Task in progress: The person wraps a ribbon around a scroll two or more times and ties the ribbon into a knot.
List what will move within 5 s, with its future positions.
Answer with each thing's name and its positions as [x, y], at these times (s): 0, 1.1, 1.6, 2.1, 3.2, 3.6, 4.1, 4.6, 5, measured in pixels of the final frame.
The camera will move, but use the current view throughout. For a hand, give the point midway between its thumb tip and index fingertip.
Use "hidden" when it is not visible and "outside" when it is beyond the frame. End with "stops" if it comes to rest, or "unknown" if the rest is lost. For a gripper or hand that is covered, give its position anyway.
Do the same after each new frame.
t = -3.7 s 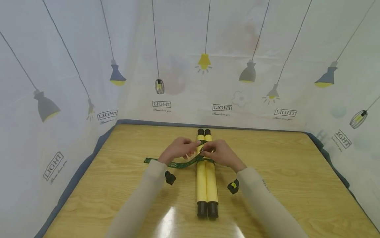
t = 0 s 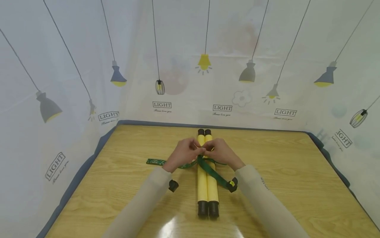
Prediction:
green patterned ribbon: [201, 161] [201, 161] [201, 161] [201, 160] [203, 162] [204, 163] [207, 164] [209, 165] [210, 162]
left hand: [202, 148] [197, 145] [195, 145] [191, 145] [188, 148] [193, 149] [204, 161] stops
right hand: [201, 150] [206, 164] [212, 168] [226, 168] [251, 180] [243, 168] [220, 154] [207, 153] [208, 154]

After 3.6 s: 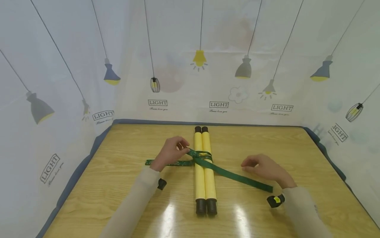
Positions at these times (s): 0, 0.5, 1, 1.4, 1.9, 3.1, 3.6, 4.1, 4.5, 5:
green patterned ribbon: [201, 161] [204, 162] [206, 162] [207, 160] [207, 156] [205, 154] stops
left hand: [190, 147] [201, 159] [203, 161] [203, 158] [203, 152] [199, 147] [197, 141] [193, 147] [190, 146] [187, 149]
right hand: [240, 165] [217, 152] [204, 151] [205, 152] [206, 149] [207, 150] [207, 152] [211, 149] [218, 147] [231, 151]

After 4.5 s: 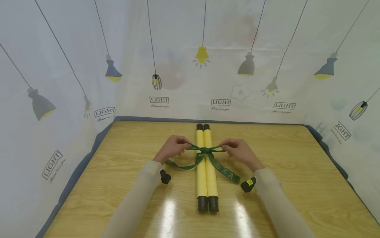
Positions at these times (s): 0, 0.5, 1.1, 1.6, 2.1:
left hand: [192, 144] [188, 147] stops
right hand: [220, 145] [233, 149] [239, 153] [238, 148] unknown

